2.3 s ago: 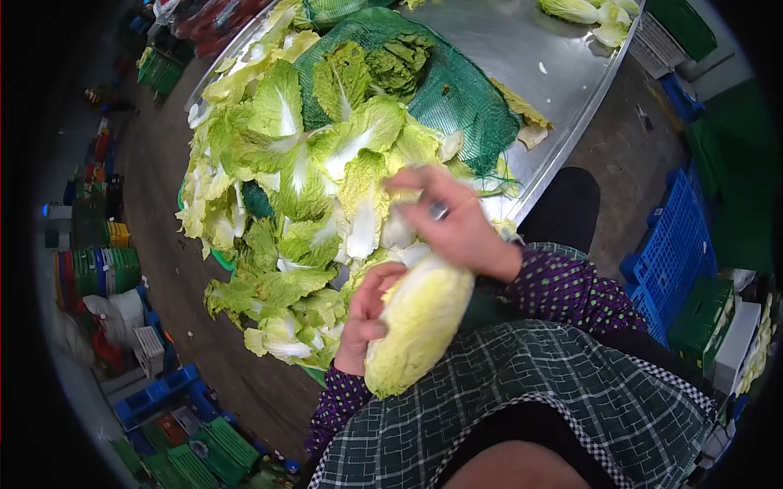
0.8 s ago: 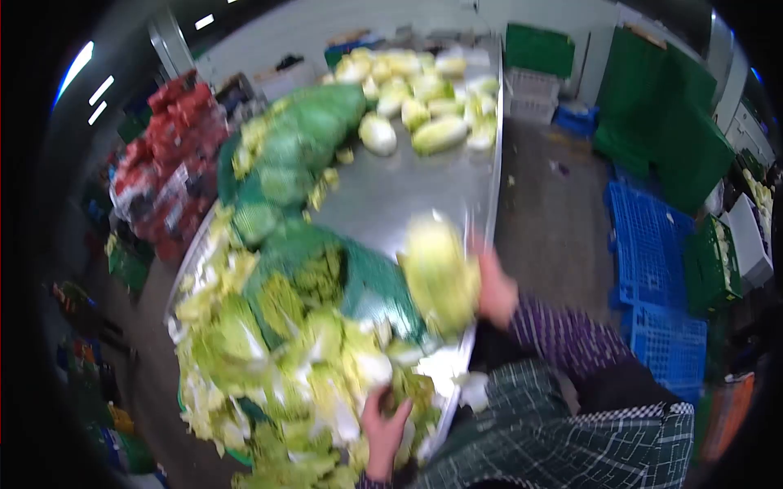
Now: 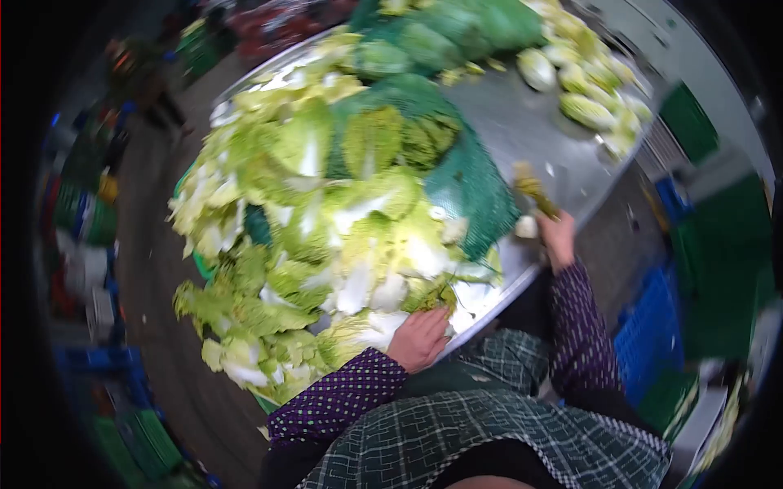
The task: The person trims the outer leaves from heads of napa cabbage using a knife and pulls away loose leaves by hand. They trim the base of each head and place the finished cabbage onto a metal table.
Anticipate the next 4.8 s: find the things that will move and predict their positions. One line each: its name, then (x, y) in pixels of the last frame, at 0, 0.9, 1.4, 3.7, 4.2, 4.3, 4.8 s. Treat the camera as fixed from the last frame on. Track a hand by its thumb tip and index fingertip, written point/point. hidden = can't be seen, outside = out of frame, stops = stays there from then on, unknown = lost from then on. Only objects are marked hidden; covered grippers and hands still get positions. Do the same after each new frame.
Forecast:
curved knife: hidden (457, 206) (464, 227) hidden (525, 252) (520, 266) (455, 277)
large napa cabbage head: (371, 142) (371, 142) (371, 142) hidden (478, 273) (479, 277) (338, 304)
heap of loose cabbage leaves: (361, 251) (299, 220) (243, 250) hidden hidden hidden hidden
left hand: (447, 344)/(447, 327) (415, 229)/(405, 201) (280, 277)/(265, 262) unknown
right hand: (532, 215)/(536, 213) (454, 229)/(456, 216) (462, 231)/(464, 219) unknown

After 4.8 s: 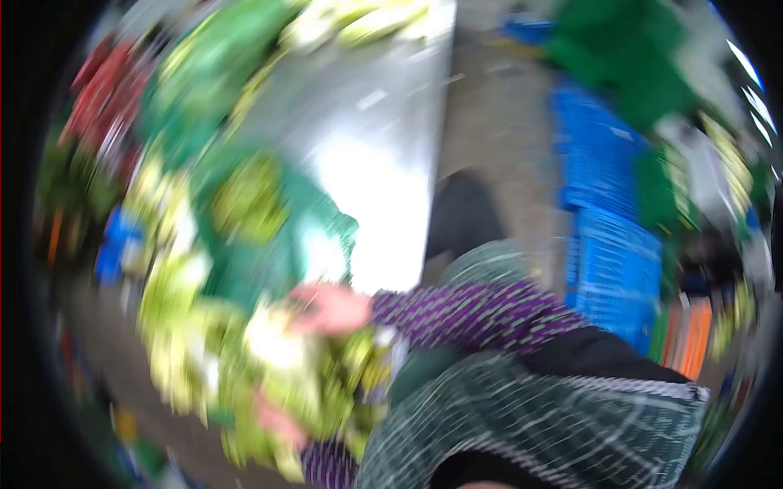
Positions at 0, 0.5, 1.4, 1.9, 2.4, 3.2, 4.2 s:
curved knife: (337, 273) (294, 332) hidden hidden (281, 337) (283, 330) (266, 309)
large napa cabbage head: (297, 364) (284, 363) (272, 363) (260, 408) (266, 393) (275, 389) (279, 421)
cut cabbage base with outer leaves: hidden hidden hidden (246, 376) (220, 293) stops
left hand: (265, 389)/(256, 380) (284, 377)/(254, 382) (289, 384)/(258, 388) (267, 430)/(227, 433) (283, 393)/(278, 403) (275, 401)/(284, 403) (284, 372)/(272, 390)
right hand: (300, 333)/(293, 302) (329, 336)/(311, 321) (324, 323)/(317, 312) (258, 355)/(226, 341) (302, 364)/(303, 331) (307, 353)/(300, 328) (288, 330)/(288, 316)

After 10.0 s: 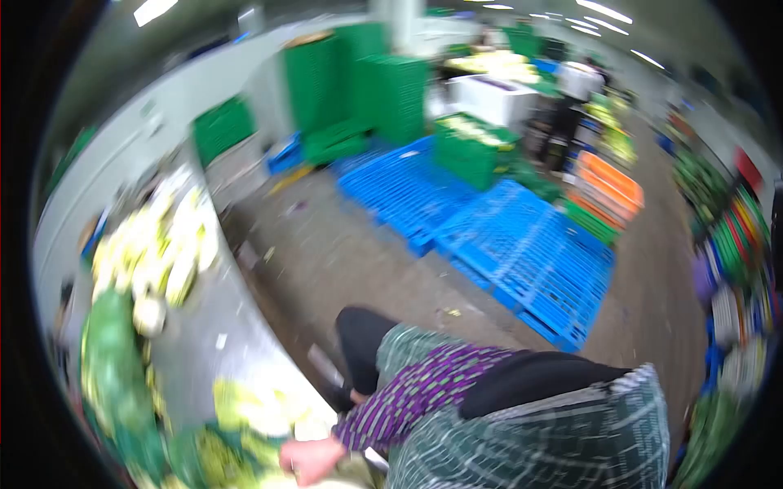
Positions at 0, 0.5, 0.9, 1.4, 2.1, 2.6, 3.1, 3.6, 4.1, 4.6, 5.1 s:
curved knife: hidden outside outside outside outside outside (251, 459) outside outside outside (214, 486)
right hand: (307, 481)/(304, 469) outside outside outside outside outside (263, 479)/(266, 478) outside outside outside outside

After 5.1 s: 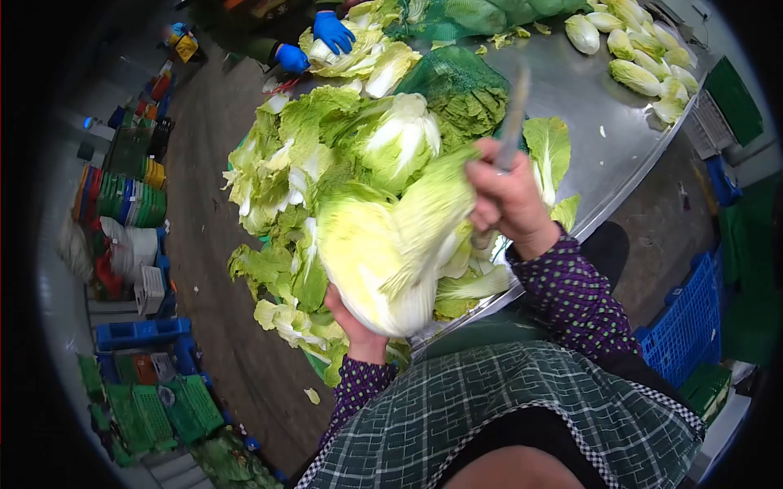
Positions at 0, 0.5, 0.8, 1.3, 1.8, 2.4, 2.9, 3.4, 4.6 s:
curved knife: (513, 125) (458, 170) (487, 172) (566, 217) (625, 259) (668, 336) hidden hidden (616, 39)
large napa cabbage head: (373, 260) (411, 240) (388, 245) (335, 270) (490, 307) (655, 328) hidden hidden hidden
long green cabbage leaf with white rib: (548, 156) (548, 156) (548, 156) (548, 156) hidden hidden hidden hidden (483, 166)
left hand: (327, 288)/(358, 245) (349, 242)/(421, 211) (382, 273)/(393, 255) (320, 287)/(350, 267) (638, 315)/(630, 282) (656, 332)/(652, 306) unknown
right hand: (467, 173)/(463, 171) (441, 217)/(439, 190) (453, 211)/(458, 219) (411, 202)/(413, 164) (635, 246)/(617, 260) (656, 337)/(636, 341) unknown

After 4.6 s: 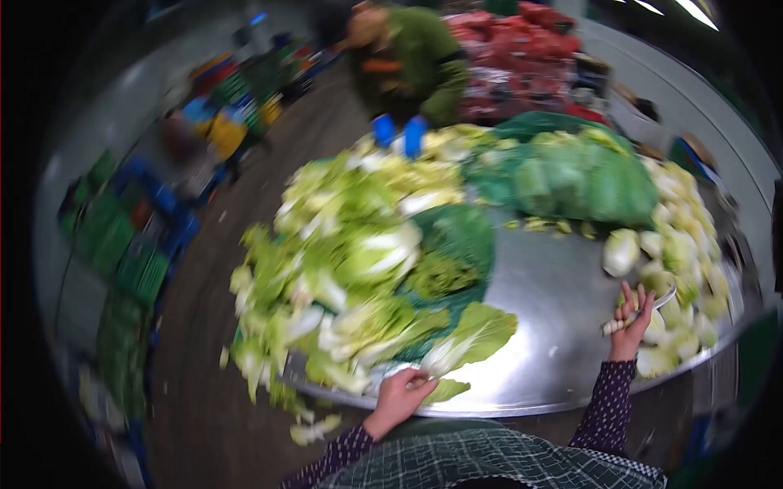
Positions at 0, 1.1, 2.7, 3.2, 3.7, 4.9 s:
curved knife: (641, 312) (393, 306) hidden hidden hidden hidden
heap of loose cabbage leaves: (294, 320) (240, 295) (261, 331) stops
left hand: (434, 383)/(425, 377) (275, 319)/(271, 307) unknown
right hand: (648, 297)/(635, 289) (382, 320)/(389, 314) unknown

